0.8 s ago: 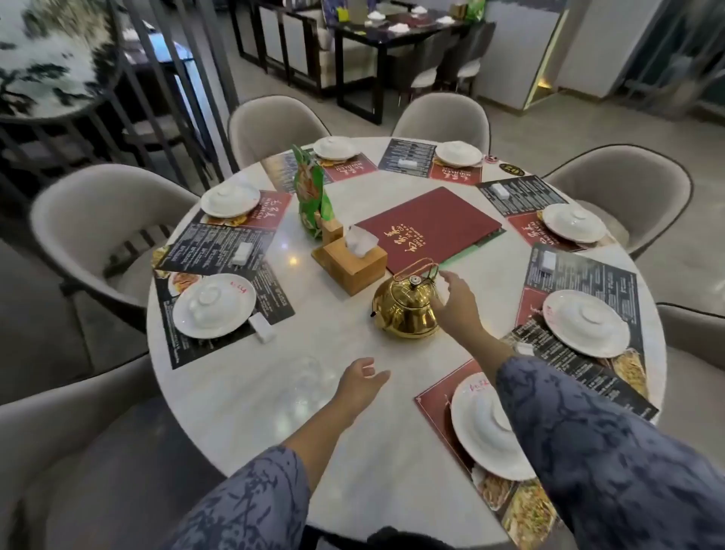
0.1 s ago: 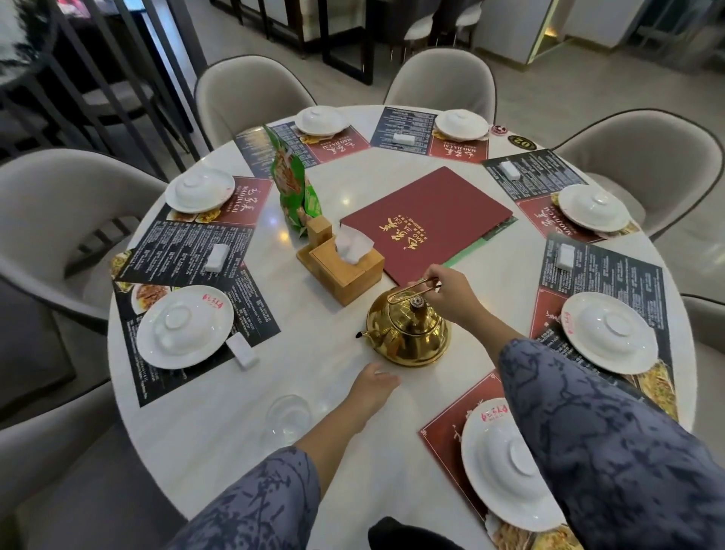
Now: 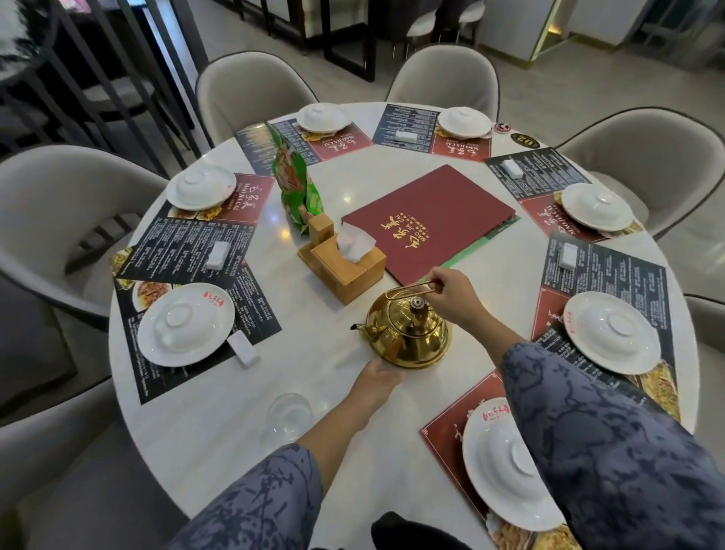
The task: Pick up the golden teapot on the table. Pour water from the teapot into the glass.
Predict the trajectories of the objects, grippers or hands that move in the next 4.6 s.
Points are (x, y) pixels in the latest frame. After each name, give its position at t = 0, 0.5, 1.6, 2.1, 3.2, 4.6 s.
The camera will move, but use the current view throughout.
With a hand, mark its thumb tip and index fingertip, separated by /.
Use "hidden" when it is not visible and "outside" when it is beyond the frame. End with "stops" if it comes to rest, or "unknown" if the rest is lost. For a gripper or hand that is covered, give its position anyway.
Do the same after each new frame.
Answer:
golden teapot: (408, 329) (396, 332) (372, 390) (372, 388) (372, 365) (370, 359)
left hand: (403, 372)/(394, 361) (413, 371)/(377, 344) (380, 427)/(351, 396) (373, 428)/(353, 399) (375, 426)/(358, 390) (374, 423)/(358, 387)
right hand: (428, 294)/(432, 294) (409, 298)/(411, 298) (304, 388)/(298, 369) (301, 390)/(296, 374) (286, 385)/(282, 369) (274, 389)/(273, 369)

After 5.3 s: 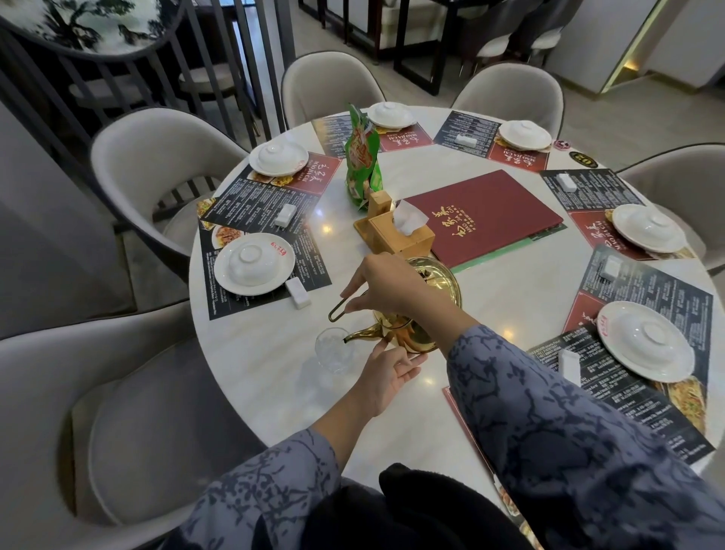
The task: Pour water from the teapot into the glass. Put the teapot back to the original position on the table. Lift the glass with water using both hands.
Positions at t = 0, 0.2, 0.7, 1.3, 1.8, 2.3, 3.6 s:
golden teapot: (416, 306) (416, 314) (427, 313) (442, 280) (446, 279) (448, 278) (443, 285)
left hand: (410, 361)/(399, 337) (410, 362)/(395, 337) (426, 355)/(408, 331) (441, 320)/(413, 304) (451, 323)/(426, 311) (447, 319)/(427, 299) (332, 378)/(317, 353)
right hand: (340, 304)/(338, 293) (351, 303)/(348, 289) (401, 264)/(429, 281) (442, 239)/(458, 245) (449, 239)/(464, 244) (437, 230)/(442, 238) (338, 373)/(345, 343)

